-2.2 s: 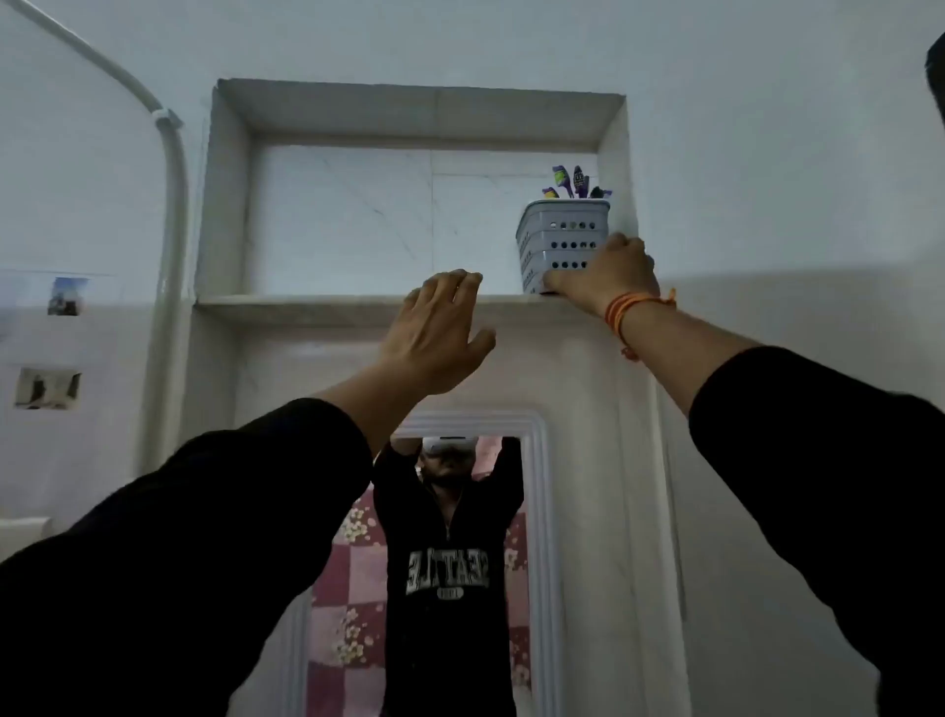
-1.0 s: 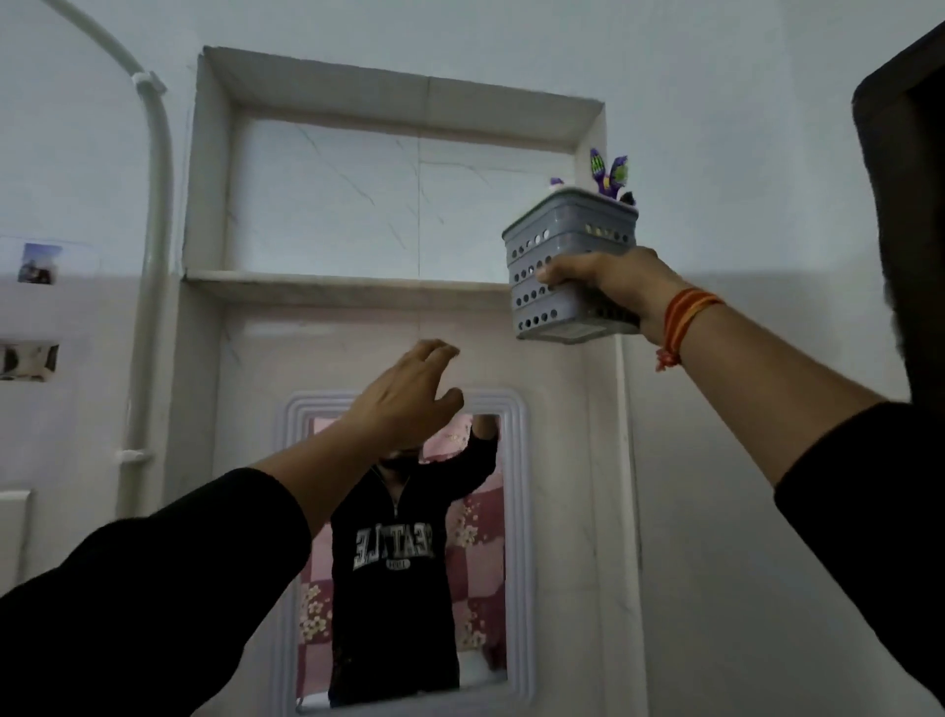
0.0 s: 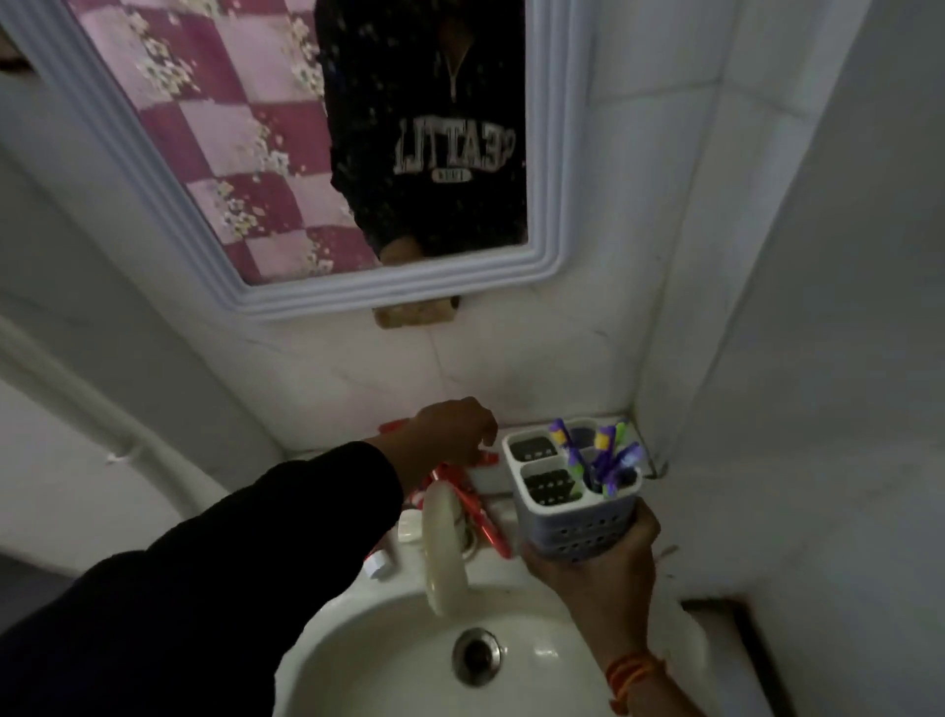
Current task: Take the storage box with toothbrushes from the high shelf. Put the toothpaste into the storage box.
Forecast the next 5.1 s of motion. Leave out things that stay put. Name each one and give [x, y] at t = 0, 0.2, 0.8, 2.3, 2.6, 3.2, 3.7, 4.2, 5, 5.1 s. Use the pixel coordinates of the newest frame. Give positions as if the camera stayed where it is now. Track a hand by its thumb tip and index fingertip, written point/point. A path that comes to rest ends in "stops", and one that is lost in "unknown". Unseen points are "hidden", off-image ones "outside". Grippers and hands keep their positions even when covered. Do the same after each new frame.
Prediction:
grey perforated storage box with toothbrushes: [573, 491] [560, 514] [545, 518] [552, 521] stops
small red toothpaste tube: [483, 458] [488, 456] [564, 470] [558, 490] [559, 488] hidden hidden hidden hidden hidden
slim red toothpaste tube: [475, 512] [475, 512] [475, 512] [485, 505] [535, 410] [570, 487] stops
small red toothpaste tube: hidden hidden [443, 461] [443, 461] [443, 461] [442, 468] [487, 406] [529, 537] stops
large red Closeup toothpaste tube: [396, 430] [396, 430] [396, 430] [396, 430] [396, 430] [396, 430] [396, 430] [405, 434] [421, 441] [419, 434]
left hand: [484, 460]/[487, 438] [482, 454]/[484, 445] [552, 460]/[550, 445] [473, 476]/[479, 471] [541, 371]/[549, 366] [461, 455]/[438, 438] [507, 412]/[486, 408] [469, 441]/[462, 463] [444, 434]/[427, 450] [437, 417]/[431, 428]
right hand: [517, 559]/[612, 494] [510, 599]/[593, 513] [517, 601]/[587, 511] [525, 613]/[575, 536] [529, 604]/[579, 525] [525, 603]/[574, 527] [534, 601]/[577, 525] [525, 597]/[569, 525] stops

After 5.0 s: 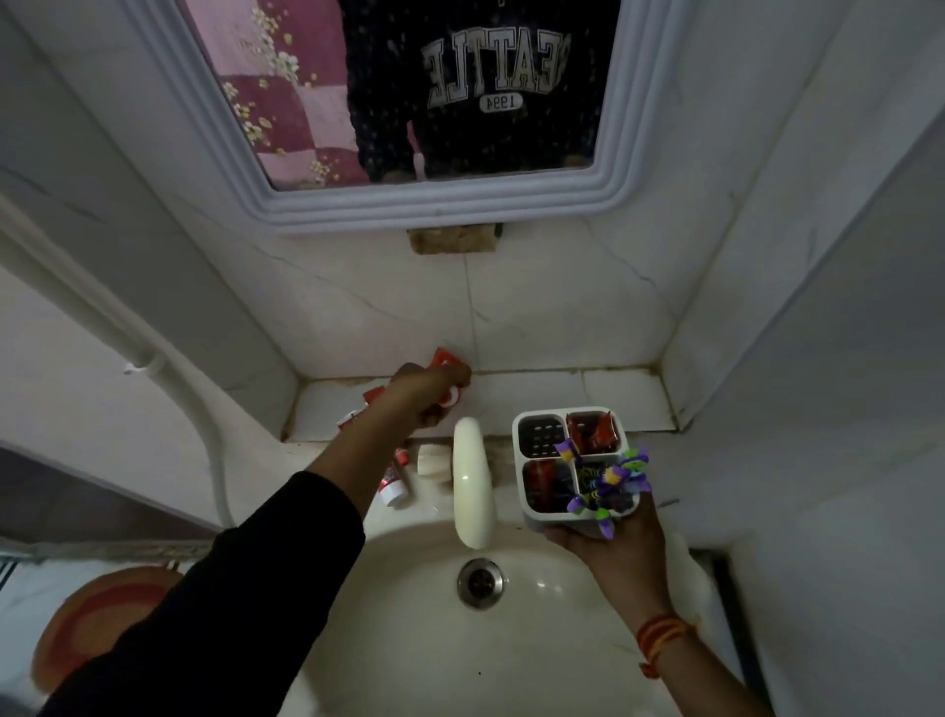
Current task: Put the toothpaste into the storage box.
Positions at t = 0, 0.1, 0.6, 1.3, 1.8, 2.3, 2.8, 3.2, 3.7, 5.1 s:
large red Closeup toothpaste tube: [444, 378] [445, 372] [561, 407] [557, 466] [565, 481] [560, 478] [546, 483] stops
red toothpaste tube with white cap: [388, 479] [388, 479] [388, 479] [388, 479] [388, 479] [388, 479] [352, 450] [328, 447] [551, 432] [538, 451]
small red toothpaste tube with red cap: [387, 427] [387, 427] [387, 427] [387, 427] [387, 427] [387, 427] [387, 427] [387, 427] [387, 427] [524, 397]
left hand: [471, 373]/[450, 388] [467, 355]/[460, 366] [567, 389]/[553, 390] [471, 386]/[462, 399] [556, 447]/[545, 440] [551, 475]/[538, 438] [401, 469]/[384, 466] [396, 441]/[386, 441] [565, 428]/[535, 414] [548, 417]/[527, 402]

